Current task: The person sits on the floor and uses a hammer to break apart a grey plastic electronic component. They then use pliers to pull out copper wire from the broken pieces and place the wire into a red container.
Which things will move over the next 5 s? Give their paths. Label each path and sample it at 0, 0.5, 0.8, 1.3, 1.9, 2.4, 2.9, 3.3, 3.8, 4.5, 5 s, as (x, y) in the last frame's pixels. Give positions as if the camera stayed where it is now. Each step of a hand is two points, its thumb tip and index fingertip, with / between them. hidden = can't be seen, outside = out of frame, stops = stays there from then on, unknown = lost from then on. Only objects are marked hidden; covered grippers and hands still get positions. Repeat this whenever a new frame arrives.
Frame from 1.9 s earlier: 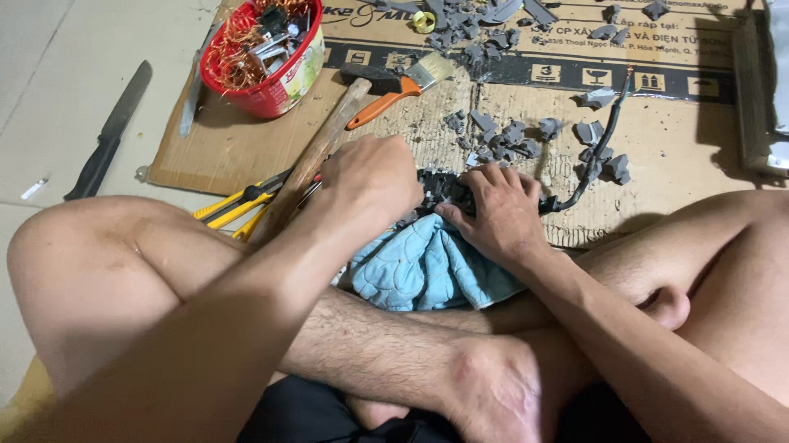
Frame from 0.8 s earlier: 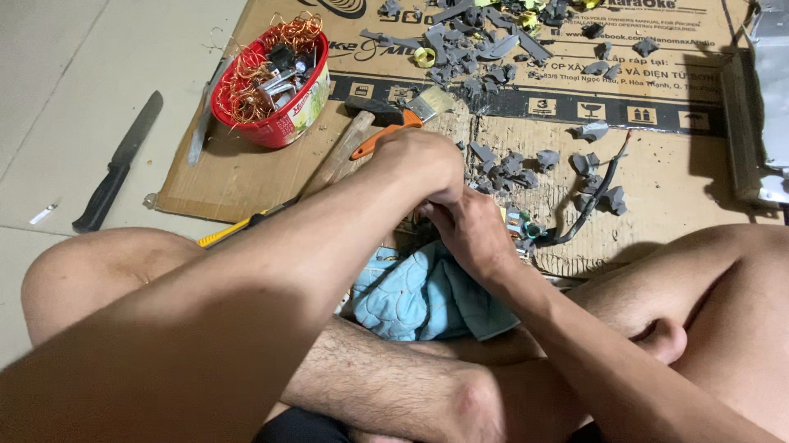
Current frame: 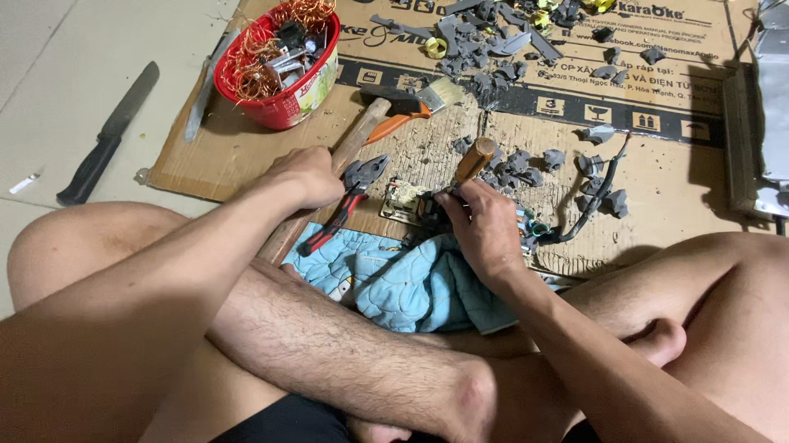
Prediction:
wooden-handled hammer: (333, 166) (352, 111) (364, 163) (399, 191) (426, 200) (400, 195) (409, 196) (424, 156) (446, 144) (431, 150) (432, 173)
small orange-handled screwdriver: (467, 170) (472, 159) (471, 156) (470, 158) (475, 154) (480, 151) (475, 155) (466, 160) (478, 157) (494, 152) (480, 156)
circuit board with grey potting and black cable: (450, 214) (447, 212) (446, 211) (442, 214) (450, 217) (444, 215) (444, 215) (452, 213) (524, 227) (452, 212) (453, 216)
left hand: (335, 188)/(325, 173) (375, 113)/(367, 132) (389, 170)/(381, 186) (390, 235)/(367, 235) (423, 239)/(390, 246) (397, 246)/(373, 255) (404, 246)/(374, 257) (421, 178)/(393, 248) (472, 149)/(429, 207) (417, 186)/(400, 227) (417, 206)/(397, 245)
right hand: (444, 198)/(455, 208) (447, 195)/(457, 205) (446, 193)/(453, 198) (447, 193)/(453, 206) (444, 193)/(446, 202) (450, 185)/(463, 187) (447, 189)/(464, 183) (447, 189)/(453, 193) (467, 197)/(462, 200) (459, 181)/(478, 191) (452, 189)/(468, 196)

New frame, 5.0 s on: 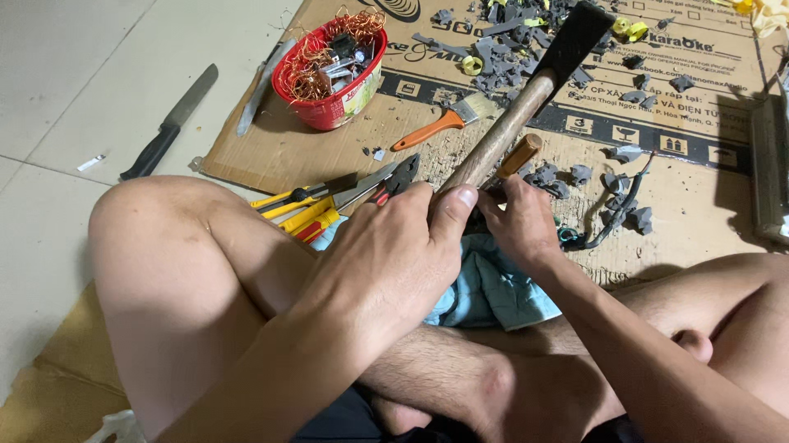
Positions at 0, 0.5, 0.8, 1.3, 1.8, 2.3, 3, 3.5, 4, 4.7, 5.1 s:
wooden-handled hammer: (481, 160) (482, 160) (485, 162) (447, 162) (435, 138) (364, 151) (381, 167) stops
small orange-handled screwdriver: (510, 165) (504, 165) (481, 155) (484, 173) (485, 178) (482, 178) (452, 226) hidden hidden hidden hidden
circuit board with grey potting and black cable: (481, 219) (477, 219) (480, 215) (468, 218) (467, 217) (480, 215) (500, 218) (499, 213) (504, 210) stops
left hand: (466, 188)/(439, 229) (469, 186)/(439, 227) (472, 190)/(442, 228) (434, 177)/(412, 228) (427, 157)/(421, 208) (383, 143)/(360, 154) (471, 209)/(468, 237) (488, 231)/(487, 257) (510, 237)/(494, 247) (524, 218)/(505, 234) (473, 190)/(459, 197)
right hand: (482, 194)/(497, 202) (477, 192)/(493, 205) (476, 197)/(483, 201) (468, 199)/(488, 210) (468, 202)/(479, 200) (485, 245)/(514, 201) (482, 240)/(525, 214) (524, 243)/(537, 218) (533, 246)/(540, 225) (539, 241)/(544, 227) (491, 228)/(542, 224)

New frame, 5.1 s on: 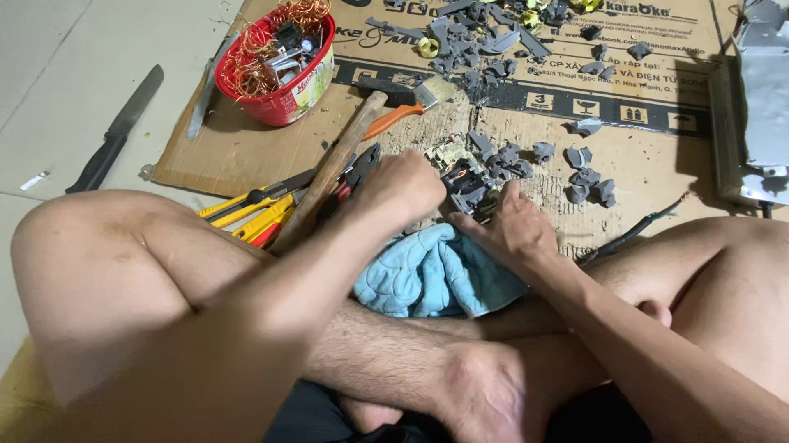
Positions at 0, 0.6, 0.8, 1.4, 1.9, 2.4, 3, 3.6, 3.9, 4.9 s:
small orange-handled screwdriver: hidden (425, 189) (424, 184) (421, 180) (414, 177) (414, 179) (431, 190) (447, 201) (455, 201) (453, 198)
left hand: (426, 176)/(416, 185) (401, 185)/(400, 198) (415, 177)/(411, 192) (421, 172)/(416, 183) (420, 170)/(416, 176) (423, 169)/(418, 176) (446, 181)/(442, 193) (454, 197)/(446, 202) (466, 202)/(462, 205) (459, 195)/(451, 205)
right hand: (453, 214)/(505, 205) (452, 219)/(500, 206) (450, 218)/(500, 205) (448, 215)/(507, 196) (448, 216)/(502, 203) (451, 216)/(502, 202) (456, 227)/(506, 199) (480, 243)/(511, 201) (503, 216)/(515, 195) (480, 225)/(504, 212)

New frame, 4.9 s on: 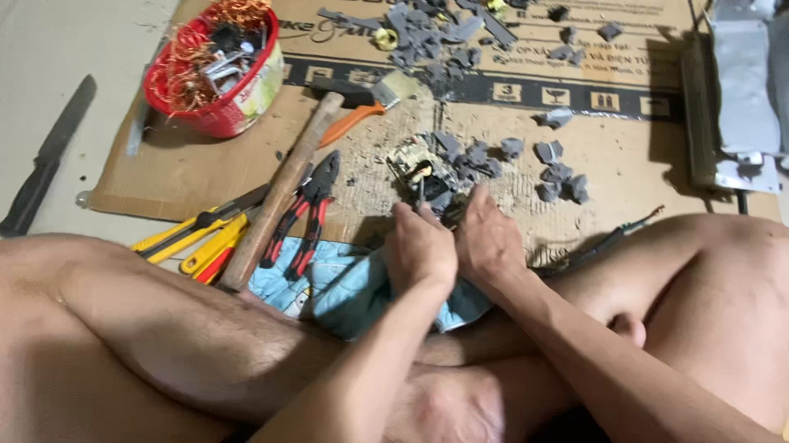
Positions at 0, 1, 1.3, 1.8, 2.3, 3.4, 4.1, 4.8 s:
small orange-handled screwdriver: (422, 204) hidden hidden hidden hidden (333, 250) stops
circuit board with grey potting and black cable: (440, 196) (442, 194) (439, 189) (428, 196) (422, 216) (417, 208) (424, 213) (427, 209)
left hand: (422, 208)/(417, 215) (417, 185)/(429, 212) (411, 181)/(405, 199) (364, 207)/(363, 215) (398, 207)/(382, 189) (388, 185)/(382, 198) (394, 196)/(400, 170) (395, 186)/(398, 168)
right hand: (452, 230)/(476, 214) (425, 220)/(475, 212) (421, 214)/(472, 211) (417, 224)/(472, 213) (412, 244)/(464, 213) (411, 240)/(461, 216) (411, 240)/(463, 208) (412, 234)/(463, 210)

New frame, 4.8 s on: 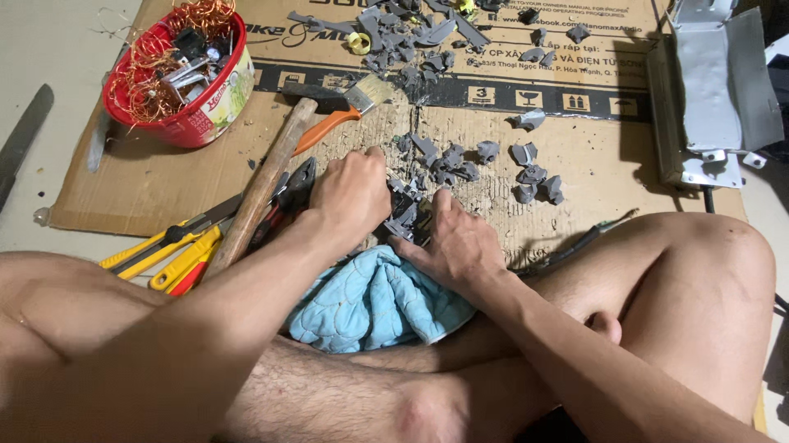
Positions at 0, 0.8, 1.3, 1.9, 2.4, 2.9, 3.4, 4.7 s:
circuit board with grey potting and black cable: (404, 214) (402, 210) (399, 212) (399, 213) (380, 229) stops
left hand: (371, 192)/(374, 173) (378, 192)/(381, 176) (359, 200)/(375, 189) (362, 210)/(370, 189) (344, 252)/(344, 219) (340, 233)/(331, 241) (337, 230)/(331, 236) (331, 222)/(331, 238)
right hand: (390, 239)/(441, 214) (392, 235)/(442, 211) (388, 237)/(440, 211) (388, 241)/(440, 215) (391, 269)/(426, 224) (393, 271)/(424, 221) (392, 272)/(416, 220) (378, 258)/(422, 224)

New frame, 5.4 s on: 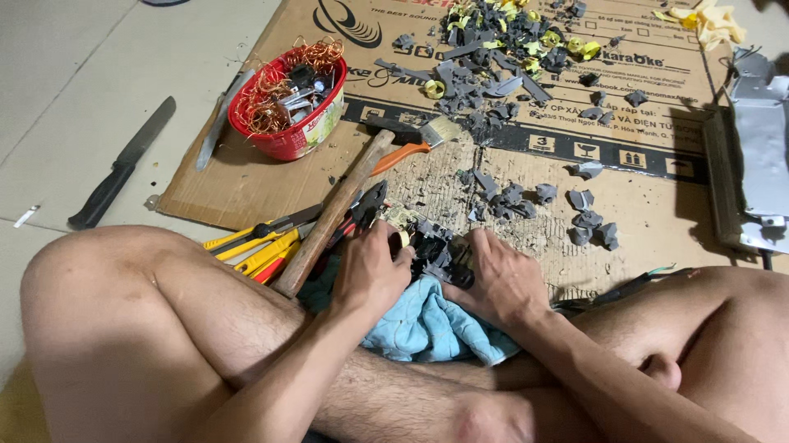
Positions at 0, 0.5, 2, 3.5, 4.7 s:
circuit board with grey potting and black cable: (434, 249) (435, 261) (436, 260) (435, 259) (445, 263)
left hand: (411, 255)/(397, 243) (412, 252)/(397, 266) (409, 253)/(398, 233) (400, 236)/(403, 235) (411, 265)/(410, 238)
right hand: (437, 288)/(474, 250) (438, 304)/(466, 258) (434, 297)/(470, 255) (435, 298)/(468, 255) (467, 293)/(463, 255)

